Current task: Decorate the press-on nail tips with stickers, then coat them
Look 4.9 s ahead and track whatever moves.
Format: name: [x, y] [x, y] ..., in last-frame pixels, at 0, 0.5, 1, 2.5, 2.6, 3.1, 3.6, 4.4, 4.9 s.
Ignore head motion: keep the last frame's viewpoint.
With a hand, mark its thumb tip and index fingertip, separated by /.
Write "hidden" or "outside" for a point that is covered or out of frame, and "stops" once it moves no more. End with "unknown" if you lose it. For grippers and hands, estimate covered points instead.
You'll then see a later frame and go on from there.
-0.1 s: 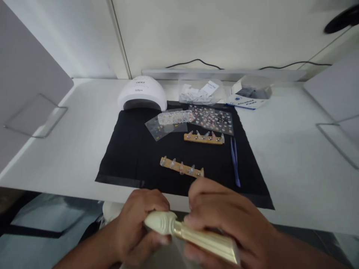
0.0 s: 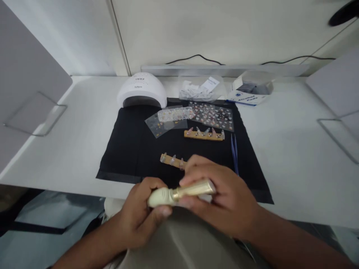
cream gel polish bottle: [160, 197] [165, 229] [167, 198] [143, 186] stops
gold polish brush cap: [194, 190] [213, 247] [204, 193] [197, 148] [198, 150] [199, 145] [197, 145] [200, 148] [198, 144]
left hand: [167, 224]/[168, 206] [173, 228]/[172, 209] [176, 216]/[174, 204] [146, 188]/[146, 180] stops
right hand: [178, 215]/[180, 208] [188, 221]/[196, 225] [190, 204]/[191, 197] [190, 153]/[190, 152] [191, 155]/[191, 154] [192, 151]/[193, 149] [190, 150]/[191, 149] [190, 152]/[192, 150] [190, 149]/[193, 148]

